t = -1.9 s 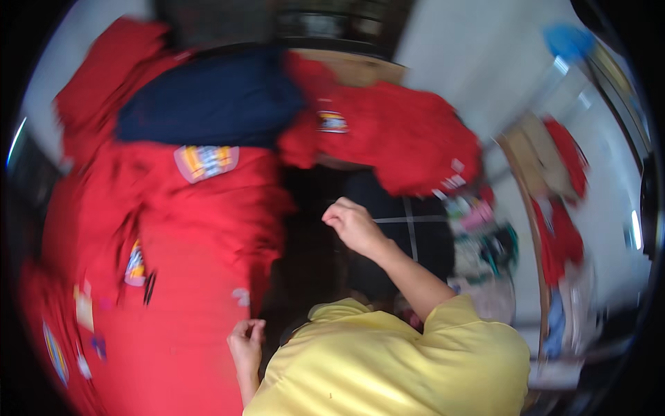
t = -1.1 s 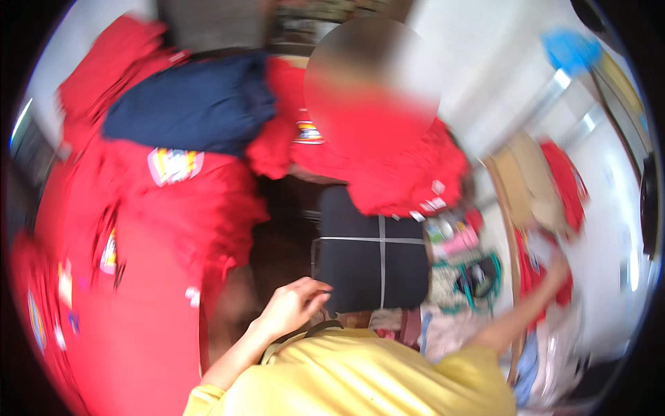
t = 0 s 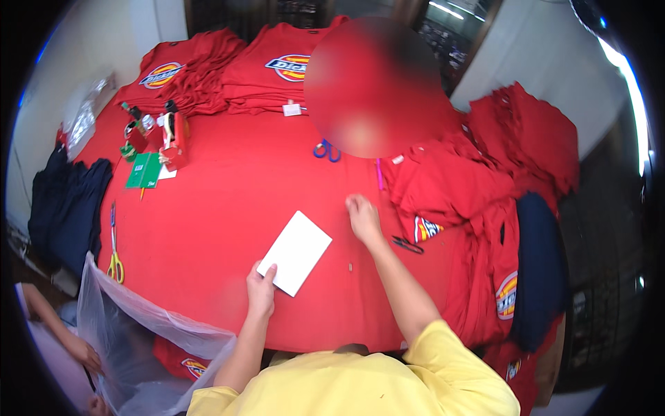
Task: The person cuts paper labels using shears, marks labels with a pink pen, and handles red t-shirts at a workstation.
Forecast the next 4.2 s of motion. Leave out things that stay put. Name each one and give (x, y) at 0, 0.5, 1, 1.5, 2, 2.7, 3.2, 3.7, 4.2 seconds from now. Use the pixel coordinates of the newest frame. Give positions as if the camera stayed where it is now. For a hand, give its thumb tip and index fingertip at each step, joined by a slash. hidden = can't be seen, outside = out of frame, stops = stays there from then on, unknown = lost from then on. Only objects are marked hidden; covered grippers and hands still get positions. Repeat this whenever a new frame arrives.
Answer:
white paper card: (295, 253) (275, 224) (268, 214) (278, 229) (272, 225) (287, 204) stops
small white paper label: hidden hidden hidden hidden hidden (274, 244) (260, 250) (260, 260) (260, 257)
blue-handled scissors: (326, 150) (335, 172) (313, 267) (313, 275) (293, 246) (286, 220) (310, 253) (306, 261) (307, 265)
left hand: (277, 265)/(276, 260) (259, 238)/(251, 230) (249, 228)/(244, 216) (260, 242)/(256, 227) (254, 235)/(250, 222) (271, 240)/(279, 234) (260, 241)/(264, 238) (262, 243)/(257, 238) (263, 251)/(260, 242)
right hand: (348, 202)/(349, 202) (332, 172)/(339, 171) (318, 279)/(310, 270) (315, 283)/(307, 266) (292, 253)/(285, 248) (279, 240)/(281, 215) (302, 265)/(305, 254) (305, 279)/(301, 264) (306, 279)/(300, 269)

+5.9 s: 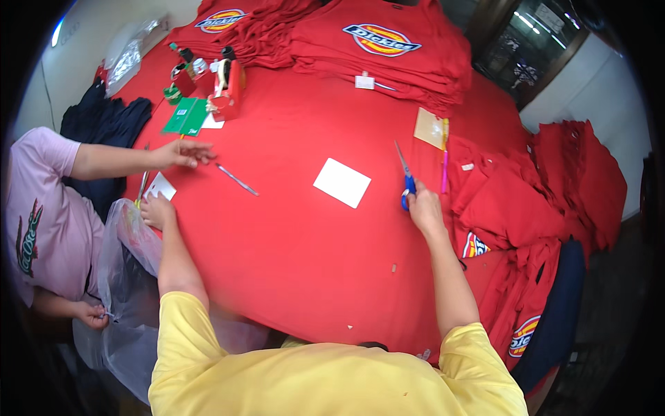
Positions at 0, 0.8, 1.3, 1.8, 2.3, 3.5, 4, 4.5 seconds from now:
white paper card: (342, 183) (336, 184) (387, 204) (530, 409) hidden hidden hidden hidden
small white paper label: (161, 188) (192, 188) stops
blue-handled scissors: (408, 182) (405, 161) (405, 161) (398, 151) hidden (399, 194) (387, 184) (422, 212)
left hand: (158, 194)/(147, 194) (221, 175)/(209, 164) (371, 215)/(342, 192) (416, 184)/(419, 159) (427, 212)/(422, 201) (410, 210)/(404, 185) (400, 200)/(391, 180) (430, 225)/(428, 204)
right hand: (410, 192)/(415, 182) (346, 193)/(362, 169) (395, 205)/(399, 199) outside unknown

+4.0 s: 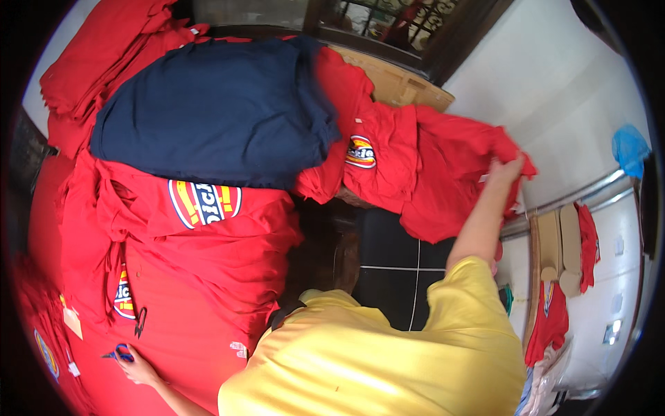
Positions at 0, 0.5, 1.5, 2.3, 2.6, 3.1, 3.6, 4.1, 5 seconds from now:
blue-handled scissors: (120, 354) (121, 344) hidden (109, 328) stops
stack of red shirts with white tags: (457, 172) (424, 225) hidden outside outside outside outside outside outside

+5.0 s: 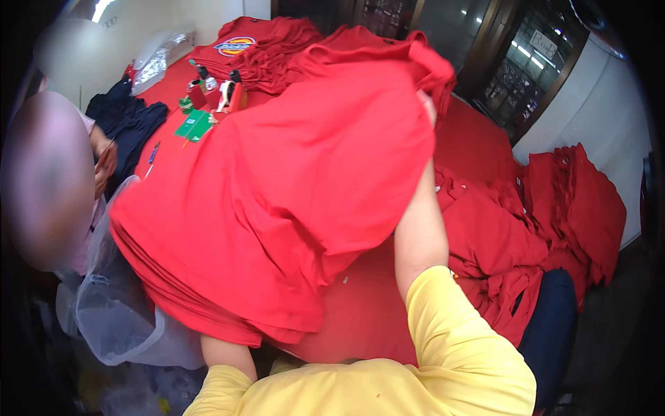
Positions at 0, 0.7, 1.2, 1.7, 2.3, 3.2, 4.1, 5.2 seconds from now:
pink pen: hidden hidden (419, 191) (269, 217) (270, 273) (258, 249) (253, 249) (263, 243)
pink pen cap: hidden hidden hidden hidden (263, 284) (225, 239) (219, 246) (221, 223)
stack of red shirts with white tags: (286, 198) (286, 236) (261, 259) (264, 204) (235, 219) (255, 207) (251, 210) (253, 203)
right hand: (410, 99)/(399, 96) (408, 181)/(415, 176) (418, 184)/(419, 184) (266, 235)/(272, 216) (268, 269)/(274, 273) (248, 232)/(246, 237) (241, 233)/(243, 243) (252, 225)/(249, 232)

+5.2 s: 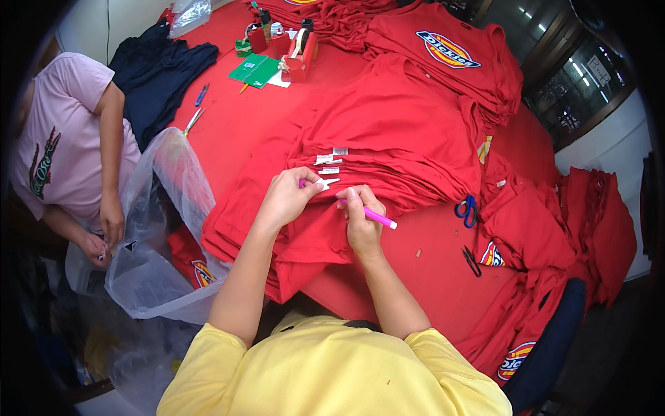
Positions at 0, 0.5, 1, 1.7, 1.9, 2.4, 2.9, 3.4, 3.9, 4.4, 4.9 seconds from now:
pink pen: (372, 214) (366, 215) (409, 245) (375, 217) (378, 216) (386, 227) (399, 242) (383, 247) (384, 246) (430, 216) (370, 174)
pink pen cap: (302, 183) (307, 197) (310, 195) (316, 194) (316, 195) (331, 205) hidden hidden hidden hidden hidden
stack of red shirts with white tags: (348, 166) (348, 167) (351, 175) (347, 170) (348, 171) (353, 174) (356, 180) (351, 184) (349, 184) (344, 189) (343, 173)
left hand: (322, 185)/(315, 187) (327, 200)/(325, 201) (330, 173)/(324, 169) (334, 197)/(334, 197) (337, 198)/(335, 197) (353, 210)/(335, 214) (343, 200)/(342, 204) (335, 231)/(330, 222) (332, 226)/(333, 223) (376, 280)/(380, 267) (332, 165)/(330, 167)
right hand: (348, 191)/(342, 197) (356, 194)/(355, 185) (398, 223)/(382, 210) (352, 192)/(347, 198) (356, 192)/(349, 198) (376, 206)/(379, 194) (391, 227)/(391, 210) (365, 225)/(361, 220) (366, 222)/(357, 222) (414, 188)/(399, 186) (355, 156)/(349, 164)

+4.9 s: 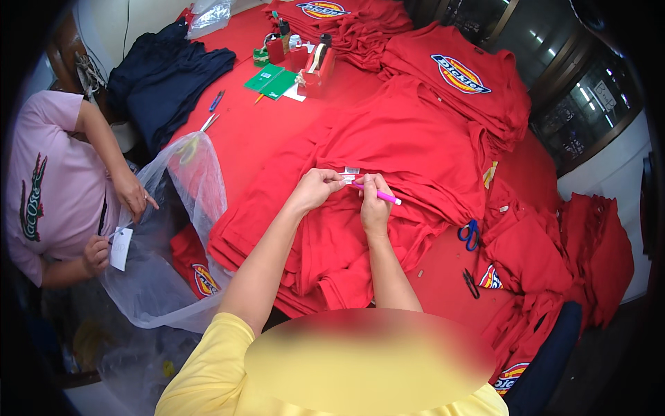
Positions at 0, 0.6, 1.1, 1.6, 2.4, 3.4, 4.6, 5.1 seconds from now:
pink pen: (378, 194) (372, 196) (368, 199) (398, 233) (379, 232) (383, 227) (395, 230) (448, 292)
stack of red shirts with white tags: (353, 192) (351, 191) (355, 193) (361, 193) (361, 203) (360, 199) (362, 207) (385, 234)
left hand: (342, 184)/(339, 185) (332, 187)/(328, 187) (333, 195)/(329, 194) (350, 190)/(344, 185) (345, 191)/(338, 184) (345, 209)/(343, 207) (355, 206)/(356, 205) (347, 206)/(343, 185)
right hand: (366, 177)/(358, 184) (358, 178)/(349, 187) (361, 186)/(370, 171) (384, 212)/(378, 208) (367, 212)/(367, 208) (371, 204)/(370, 198) (383, 208)/(377, 205) (468, 303)/(447, 246)

